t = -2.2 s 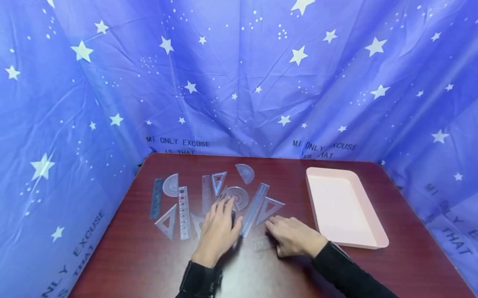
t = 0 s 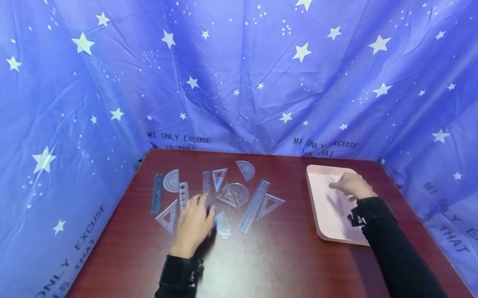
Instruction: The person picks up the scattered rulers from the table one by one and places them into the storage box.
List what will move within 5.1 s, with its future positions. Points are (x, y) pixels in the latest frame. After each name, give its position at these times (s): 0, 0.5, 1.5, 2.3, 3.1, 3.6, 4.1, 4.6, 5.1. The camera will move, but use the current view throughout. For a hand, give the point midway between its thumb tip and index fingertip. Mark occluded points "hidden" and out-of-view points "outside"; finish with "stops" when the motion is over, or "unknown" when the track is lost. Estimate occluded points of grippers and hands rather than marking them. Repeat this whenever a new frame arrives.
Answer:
teal ruler: (157, 194) (157, 194) (156, 194) (225, 185) (273, 205) (282, 208) (324, 183) (345, 184) (346, 196)
left hand: (213, 200) (174, 192) (158, 197) (224, 192) (271, 215) (275, 214) (257, 212) (249, 212) (229, 208)
right hand: (340, 189) (325, 203) (303, 232) (286, 218) (279, 205) (288, 199) (330, 173) (349, 173) (351, 192)

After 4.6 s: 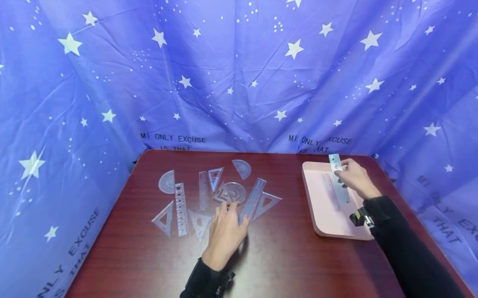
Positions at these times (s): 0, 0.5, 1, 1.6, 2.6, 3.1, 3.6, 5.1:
teal ruler: (340, 180) (341, 191) (342, 193) stops
clear stencil ruler with holes: (181, 209) (181, 209) (181, 209) (180, 204) (203, 196) (215, 191) (252, 209) (277, 205)
left hand: (246, 211) (225, 207) (192, 206) (190, 201) (188, 186) (222, 181) (257, 194) (247, 194)
right hand: (344, 169) (346, 188) (348, 190) (350, 185) (343, 180) (308, 171) (264, 198) (280, 193)

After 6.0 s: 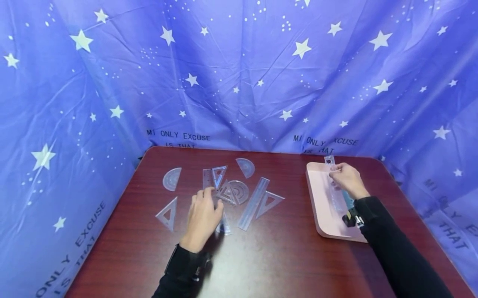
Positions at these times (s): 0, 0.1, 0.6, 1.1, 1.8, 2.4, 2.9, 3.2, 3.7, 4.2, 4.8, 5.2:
clear stencil ruler with holes: (335, 185) (333, 189) (331, 196) stops
clear short ruler: (208, 184) (208, 184) (208, 184) (208, 184) (208, 184) (211, 174) (244, 172) (261, 186) (267, 189) (285, 191) (323, 175) (328, 183)
left hand: (220, 195) (217, 196) (209, 199) (212, 196) (208, 192) (213, 184) (241, 188) (258, 202) (264, 205) (259, 208) (252, 213) (250, 215)
right hand: (336, 173) (335, 178) (335, 188) (336, 191) (339, 178) (326, 173) (279, 189) (265, 195) (268, 197) (291, 192) (328, 175) (333, 183)

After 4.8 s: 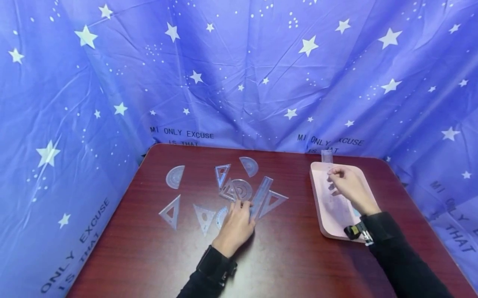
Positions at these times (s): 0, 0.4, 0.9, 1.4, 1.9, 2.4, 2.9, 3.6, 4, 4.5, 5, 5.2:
clear short ruler: (329, 175) (333, 183) (331, 192) stops
long clear bluish ruler: (259, 200) (259, 200) (259, 200) (259, 202) (265, 192) (277, 189) (280, 193) (292, 194) (323, 177) (329, 186) (326, 197) (327, 197)
left hand: (256, 212) (254, 214) (255, 214) (255, 215) (259, 208) (270, 210) (273, 215) (265, 206) (245, 207) (230, 204) (202, 204) (185, 204)
right hand: (333, 175) (337, 183) (336, 190) (338, 190) (323, 175) (288, 188) (284, 193) (298, 188) (328, 173) (333, 178) (329, 193) (329, 193)

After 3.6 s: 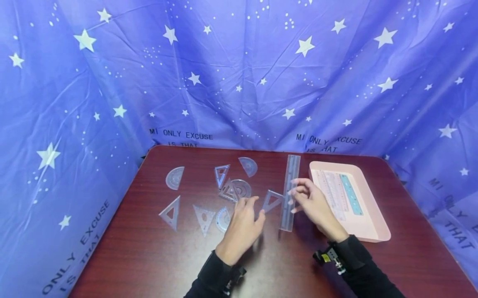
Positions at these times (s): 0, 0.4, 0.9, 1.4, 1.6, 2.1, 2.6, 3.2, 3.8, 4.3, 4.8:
long clear bluish ruler: (290, 193) (321, 176) (328, 185) (325, 196) stops
clear set square with triangular cutout: (171, 214) (171, 214) (171, 214) (171, 214) (171, 213) (172, 210) (173, 208) (197, 201) (248, 205) (262, 210) (266, 213)
left hand: (264, 205) (244, 207) (229, 204) (202, 204) (184, 205) (173, 212) (176, 211) (201, 201) (248, 204) (264, 213) (268, 217)
right hand: (296, 187) (326, 172) (332, 176) (328, 191) (328, 192) (328, 192) (333, 182) (310, 185) (268, 201) (262, 209) (267, 212)

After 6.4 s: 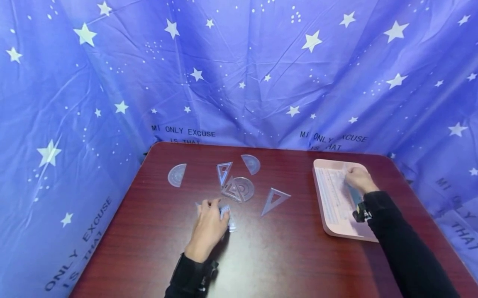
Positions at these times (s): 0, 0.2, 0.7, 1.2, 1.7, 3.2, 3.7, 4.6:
clear set square with round cutouts: (200, 210) (204, 212) (212, 215) hidden hidden hidden (264, 216) (276, 214)
left hand: (225, 206) (217, 209) (215, 213) (212, 218) (209, 215) (242, 210) (261, 218) (272, 224)
right hand: (354, 178) (352, 180) (354, 179) (353, 177) (347, 170) (270, 206) (264, 206) (276, 207)

